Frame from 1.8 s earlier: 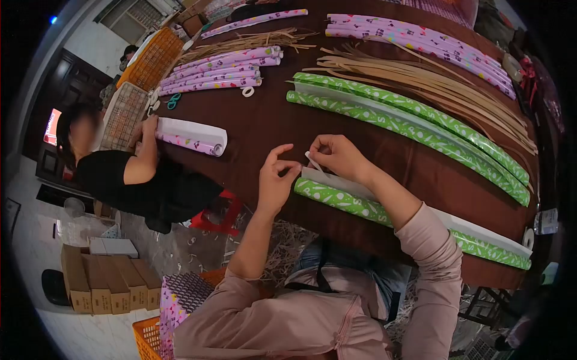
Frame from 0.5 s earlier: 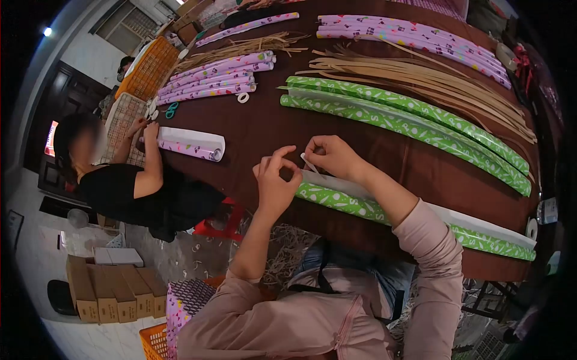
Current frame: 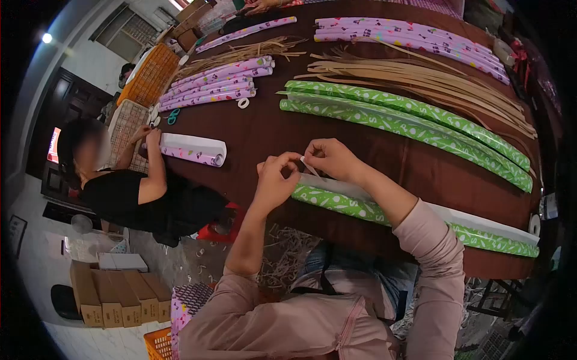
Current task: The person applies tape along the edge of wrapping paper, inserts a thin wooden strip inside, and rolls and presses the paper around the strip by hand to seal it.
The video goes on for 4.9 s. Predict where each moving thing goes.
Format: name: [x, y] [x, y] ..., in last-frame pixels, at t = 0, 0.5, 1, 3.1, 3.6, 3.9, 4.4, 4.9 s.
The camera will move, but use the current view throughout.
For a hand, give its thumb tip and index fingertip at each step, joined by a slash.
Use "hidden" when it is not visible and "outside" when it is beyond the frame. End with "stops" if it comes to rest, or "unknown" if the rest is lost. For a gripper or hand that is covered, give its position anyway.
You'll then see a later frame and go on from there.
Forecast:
green patterned wrapping paper roll: [384, 213] [384, 213] [384, 213] [443, 225] [424, 227] [435, 234] [415, 232] [395, 228]
left hand: [294, 172]/[297, 157] [294, 168]/[298, 158] [301, 173]/[303, 162] [375, 220]/[381, 202] [320, 216]/[326, 202] [311, 215]/[316, 200] [310, 217]/[317, 203] [315, 222]/[320, 206]

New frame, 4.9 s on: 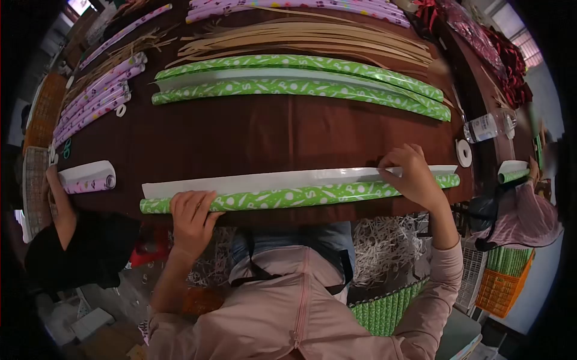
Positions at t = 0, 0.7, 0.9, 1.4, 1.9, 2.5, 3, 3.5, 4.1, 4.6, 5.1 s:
green patterned wrapping paper roll: [302, 192] [301, 199] [301, 201] [301, 210] [278, 213] [280, 203] [271, 203] [261, 200] [264, 203] [300, 195] [300, 196]
left hand: [215, 213]/[213, 194] [217, 215]/[210, 191] [215, 215]/[211, 200] [204, 228]/[207, 217] [221, 217]/[225, 208] [219, 217]/[224, 208] [222, 221]/[222, 208] [231, 229]/[224, 211] [227, 226]/[222, 210] [216, 218]/[213, 204] [216, 216]/[217, 205]
right hand: [386, 175]/[385, 168] [392, 198]/[388, 185] [394, 198]/[389, 188] [392, 203]/[391, 192] [394, 205]/[393, 199] [359, 201]/[346, 219] [238, 214]/[229, 225] [228, 201]/[219, 218] [230, 217]/[222, 222] [241, 215]/[236, 181] [347, 189]/[344, 167]

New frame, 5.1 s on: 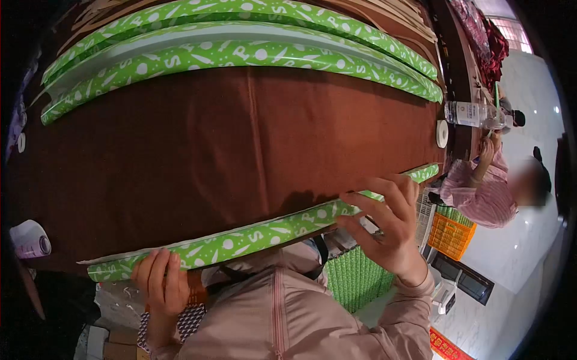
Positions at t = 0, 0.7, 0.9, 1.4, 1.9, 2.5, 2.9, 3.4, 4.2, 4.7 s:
green patterned wrapping paper roll: [281, 229] [274, 235] [275, 238] [277, 252] [280, 258] [282, 231] [284, 220] [332, 173] [311, 190] [285, 187]
left hand: [175, 263]/[172, 255] [168, 279]/[172, 270] [175, 284]/[178, 274] [201, 292]/[206, 284] [217, 309]/[222, 301] [169, 264]/[170, 254] [182, 264]/[174, 246] [151, 230]/[147, 219] [134, 242]/[140, 220] [144, 241]/[121, 220]
right hand: [345, 218]/[347, 198] [321, 224]/[321, 218] [323, 227]/[330, 225] [329, 221]/[334, 208] [340, 229]/[340, 214] [369, 243]/[366, 215] [367, 203]/[379, 184] [368, 185]/[385, 170] [362, 179]/[386, 166] [351, 178]/[375, 165]

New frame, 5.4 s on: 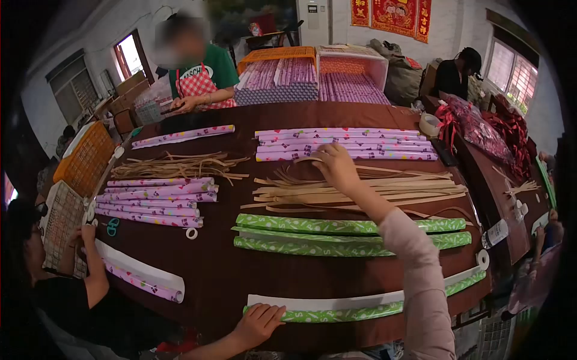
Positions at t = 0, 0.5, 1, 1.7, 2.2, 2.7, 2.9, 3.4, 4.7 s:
green patterned wrapping paper roll: [374, 309] [377, 309] [391, 306] [402, 306] [413, 317] [414, 311] [408, 308] [402, 311] [398, 312]
thin brown wooden strip: [365, 167] [349, 174] [456, 196] hidden [483, 251] [481, 244] [473, 286] [460, 300] [252, 343]
left hand: [282, 324]/[284, 309] [281, 323]/[285, 308] [275, 318]/[283, 308] [269, 322]/[274, 313] [279, 342]/[282, 330] [277, 336]/[281, 324] [273, 322]/[278, 310] [281, 332]/[287, 322] [281, 338]/[284, 335]
right hand: [315, 163]/[313, 154] [319, 180]/[315, 179] unknown

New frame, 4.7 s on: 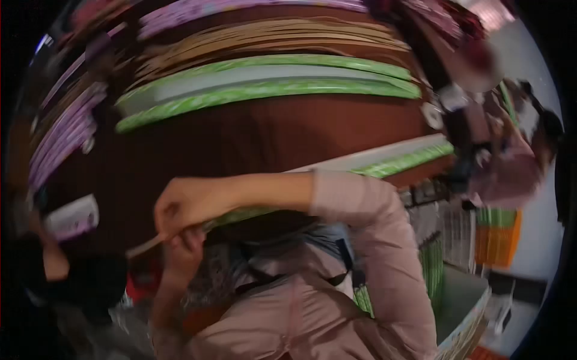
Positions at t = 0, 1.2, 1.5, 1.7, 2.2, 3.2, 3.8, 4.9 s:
green patterned wrapping paper roll: [329, 167] [294, 191] [293, 185] [290, 186] [291, 187] stops
thin brown wooden strip: [155, 241] [237, 228] [238, 231] [239, 231] [241, 234] [242, 233] [242, 234] [240, 225]
left hand: [189, 226]/[192, 221] [211, 237]/[196, 226] [208, 243]/[180, 226] [194, 243]/[176, 225] [185, 239]/[172, 223] [187, 238]/[172, 223] [186, 238]/[173, 223] [185, 222]/[175, 208]
right hand: [168, 239]/[171, 240] [182, 215]/[180, 211] [182, 212]/[181, 208] [182, 213]/[182, 208] [184, 213]/[183, 208] [187, 209]/[185, 205] [188, 212]/[186, 207] [184, 206]/[183, 197]

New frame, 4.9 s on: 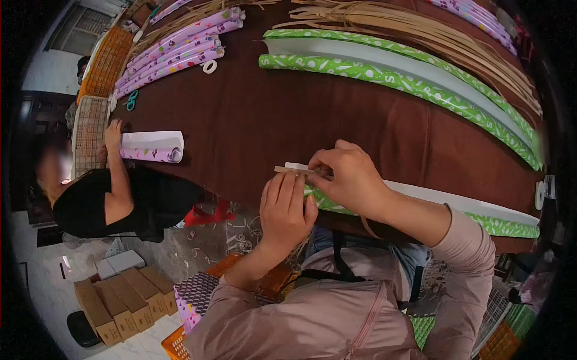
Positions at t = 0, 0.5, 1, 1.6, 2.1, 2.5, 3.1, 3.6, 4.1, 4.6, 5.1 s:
green patterned wrapping paper roll: [415, 195] [415, 195] [415, 195] [415, 195] [415, 195] [415, 195] [415, 195] [415, 195] [415, 195] [439, 219] [440, 216]
thin brown wooden strip: [366, 224] [414, 202] [436, 197] [436, 196] [430, 195] [436, 196] [430, 201] [435, 196] [442, 208] [462, 215] [463, 216]
left hand: [308, 195]/[302, 175] [305, 193]/[301, 174] [300, 190]/[297, 171] [300, 190]/[297, 171] [301, 191]/[300, 172] [302, 191]/[299, 173] [390, 213]/[385, 191] [445, 227]/[457, 204] [425, 233]/[443, 213] [417, 231]/[436, 213] [412, 230]/[435, 213]
right hand: [314, 178]/[317, 169] [431, 208]/[435, 185] [471, 203]/[482, 184] [470, 203]/[480, 185] [469, 202]/[479, 184] [467, 202]/[479, 181] [467, 199]/[480, 181] [468, 200]/[481, 181] [456, 207]/[478, 202] [533, 248]/[531, 248] [527, 234]/[527, 236]

